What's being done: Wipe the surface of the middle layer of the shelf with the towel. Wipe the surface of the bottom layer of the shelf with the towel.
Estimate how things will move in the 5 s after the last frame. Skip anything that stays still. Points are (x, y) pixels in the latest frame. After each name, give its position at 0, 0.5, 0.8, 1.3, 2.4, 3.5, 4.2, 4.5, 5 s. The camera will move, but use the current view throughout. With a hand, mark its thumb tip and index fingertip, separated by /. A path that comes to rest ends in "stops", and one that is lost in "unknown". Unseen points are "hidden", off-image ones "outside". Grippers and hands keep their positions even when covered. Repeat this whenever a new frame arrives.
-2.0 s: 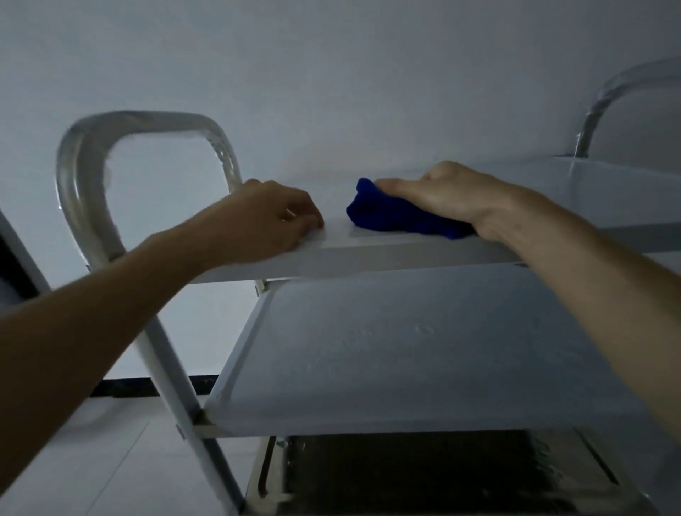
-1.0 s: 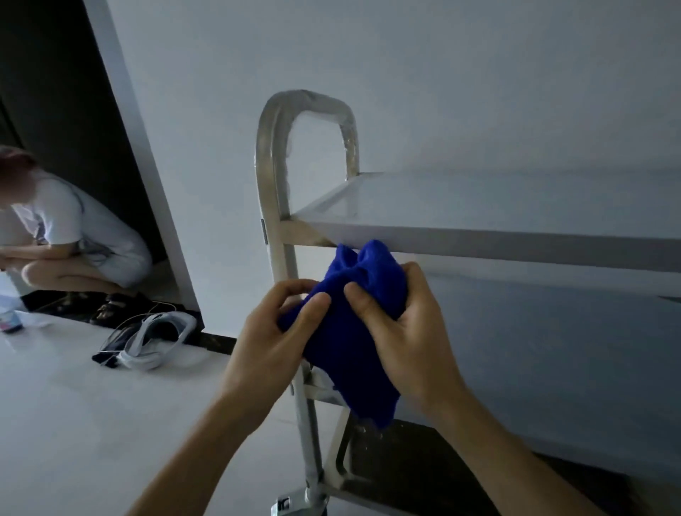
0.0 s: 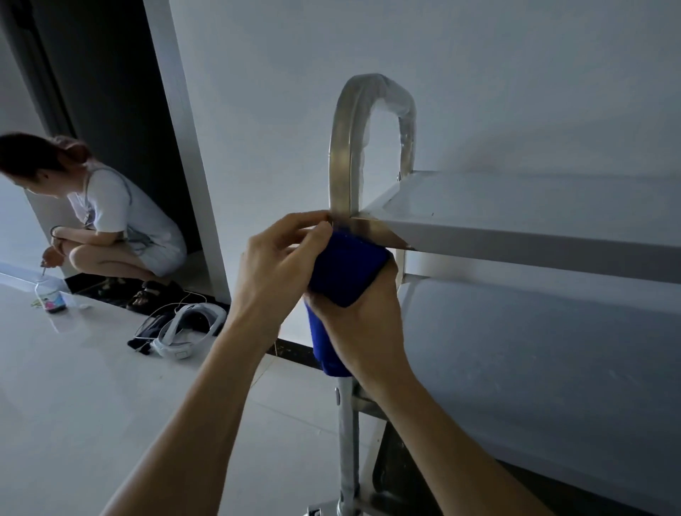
blue towel: (343, 287) (344, 348) (343, 299) (337, 350) (388, 401) (492, 434) (594, 459) outside outside
left hand: (322, 223)/(331, 209) (337, 240)/(331, 227) (337, 238)/(332, 223) (335, 240)/(332, 226) (356, 286)/(337, 281) (363, 289)/(329, 277) (488, 412)/(495, 389) (477, 418)/(472, 381) (455, 432)/(468, 382)
right hand: (305, 284)/(357, 243) (327, 366)/(353, 343) (310, 301)/(345, 275) (326, 372)/(353, 334) (330, 411)/(358, 354) (445, 463)/(449, 395) (519, 477)/(540, 411) outside/(610, 440) outside

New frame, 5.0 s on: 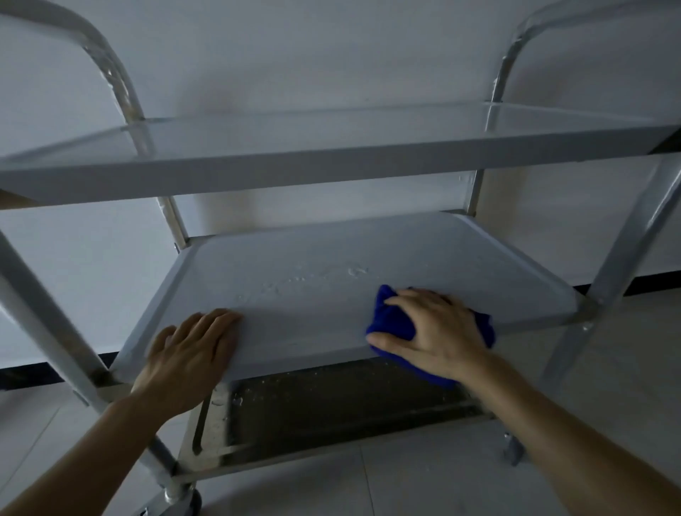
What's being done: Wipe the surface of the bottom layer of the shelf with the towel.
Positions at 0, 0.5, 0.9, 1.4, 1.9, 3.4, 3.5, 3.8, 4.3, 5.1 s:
blue towel: (424, 335) (471, 328) (496, 320) (450, 286) (530, 285) (640, 226) (653, 204) (647, 210) (614, 274) (624, 306)
left hand: (227, 370)/(234, 322) (241, 330)/(242, 314) (382, 301)/(379, 283) (376, 299)/(375, 288) (385, 300)/(373, 297) unknown
right hand: (374, 333)/(386, 301) (439, 307)/(438, 295) (468, 292)/(467, 295) (412, 268)/(432, 258) (503, 253)/(525, 251) (622, 190)/outside (637, 157)/outside (626, 179)/outside (596, 237)/(644, 224) (594, 282)/(664, 246)

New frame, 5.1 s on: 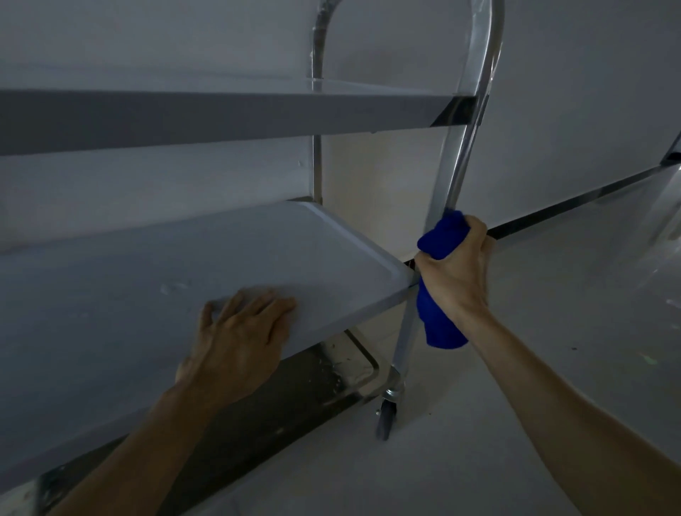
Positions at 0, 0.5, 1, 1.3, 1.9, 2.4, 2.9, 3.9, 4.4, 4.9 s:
blue towel: (441, 277) (346, 264) (258, 259) (311, 276) (290, 276) (315, 216) (210, 249) (224, 295) (229, 274) (93, 344)
left hand: (284, 320)/(293, 305) (173, 310)/(183, 295) (145, 302)/(157, 290) (146, 304)/(157, 290) (148, 287)/(152, 269) (147, 287)/(149, 258) (150, 286)/(149, 258) (150, 287)/(153, 271) outside outside
right hand: (416, 258)/(461, 216) (309, 272)/(319, 245) (222, 259)/(218, 260) (286, 276)/(283, 269) (272, 276)/(266, 257) (284, 210)/(295, 207) (182, 262)/(174, 246) (196, 309)/(186, 290) (176, 279)/(190, 256) (47, 372)/(42, 333)

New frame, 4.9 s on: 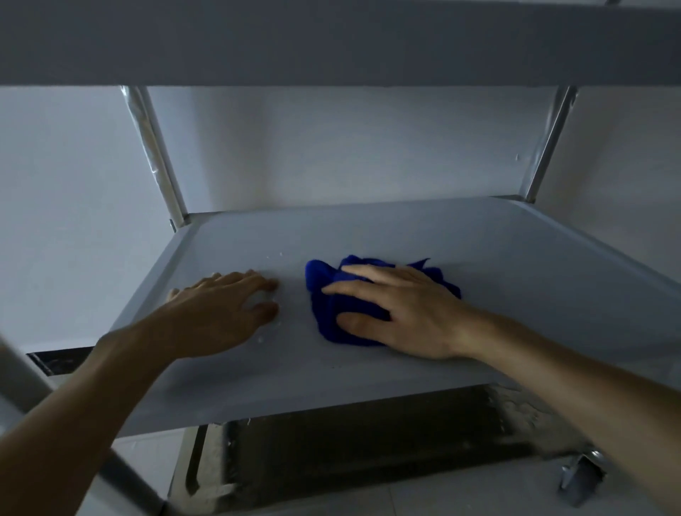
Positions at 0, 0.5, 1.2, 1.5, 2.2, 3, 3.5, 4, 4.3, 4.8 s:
blue towel: (370, 300) (357, 249) (358, 280) (369, 232) (305, 228) (217, 229) (288, 237) (209, 262) (328, 273) (190, 285)
left hand: (278, 302)/(277, 275) (274, 302)/(277, 273) (391, 292)/(385, 261) (406, 245)/(394, 220) (327, 249)/(332, 225) (245, 235)/(228, 224) (321, 245)/(308, 225) (242, 267)/(228, 250) (375, 290)/(356, 261) (232, 299)/(218, 271)
right hand: (345, 315)/(326, 280) (314, 253)/(318, 234) (442, 265)/(438, 252) (440, 264)/(434, 249) (439, 263)/(435, 251) (438, 268)/(434, 255) (439, 268)/(440, 268) (441, 273)/(439, 261) stops

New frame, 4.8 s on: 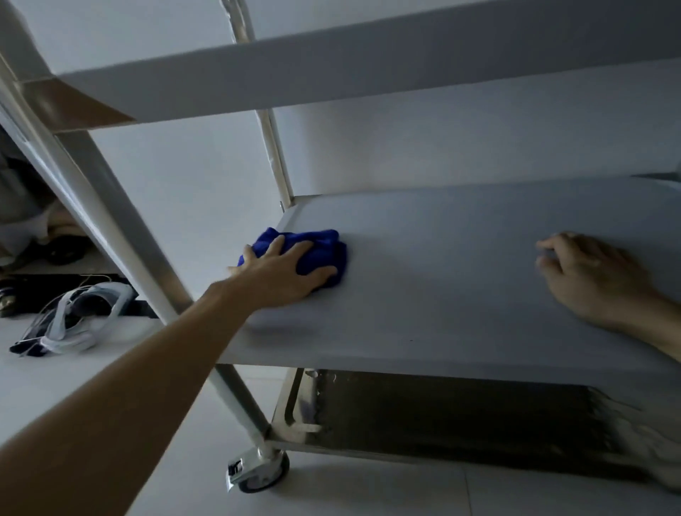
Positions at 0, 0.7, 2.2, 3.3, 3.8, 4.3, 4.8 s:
blue towel: (296, 257) (365, 311) (272, 329) (270, 415) (238, 405) (221, 389) (246, 419)
left hand: (328, 273)/(317, 248) (372, 334)/(388, 298) (113, 174)/outside (147, 222)/(140, 227) (164, 304)/(200, 300) (168, 303)/(197, 308) (171, 303)/(199, 304)
right hand: (542, 261)/(543, 252) (545, 257)/(544, 251) (268, 384)/(246, 311) (275, 453)/(252, 408) (245, 365)/(223, 377) (177, 384)/(240, 343) (214, 425)/(249, 383)

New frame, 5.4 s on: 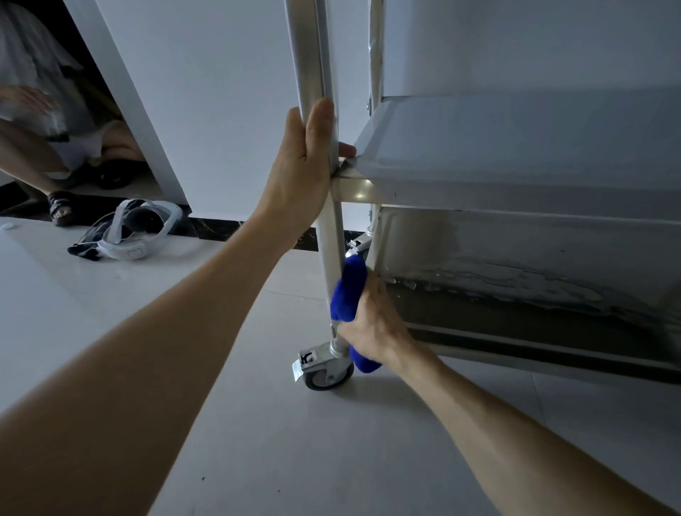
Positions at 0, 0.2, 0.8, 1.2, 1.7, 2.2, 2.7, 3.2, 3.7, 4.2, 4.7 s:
blue towel: (352, 306) (394, 289) (390, 318) (416, 332) (390, 320) (527, 345) (560, 345) (545, 352) (505, 341) outside (535, 345)
left hand: (320, 102)/(332, 124) (323, 93)/(301, 99) (343, 226)/(322, 216) (339, 228)/(326, 216) (337, 228)/(323, 217) (346, 339)/(304, 357) (433, 352)/(449, 315) (433, 334)/(431, 320) (432, 337)/(431, 327) (467, 351)/(467, 315) (466, 347)/(467, 333)
right hand: (345, 330)/(356, 274) (382, 302)/(393, 236) (350, 341)/(368, 292) (423, 353)/(404, 311) (359, 345)/(360, 288) (518, 383)/(502, 317) (530, 336)/(530, 300) (545, 390)/(511, 317) (505, 407)/(499, 332) outside (529, 382)/(518, 321)

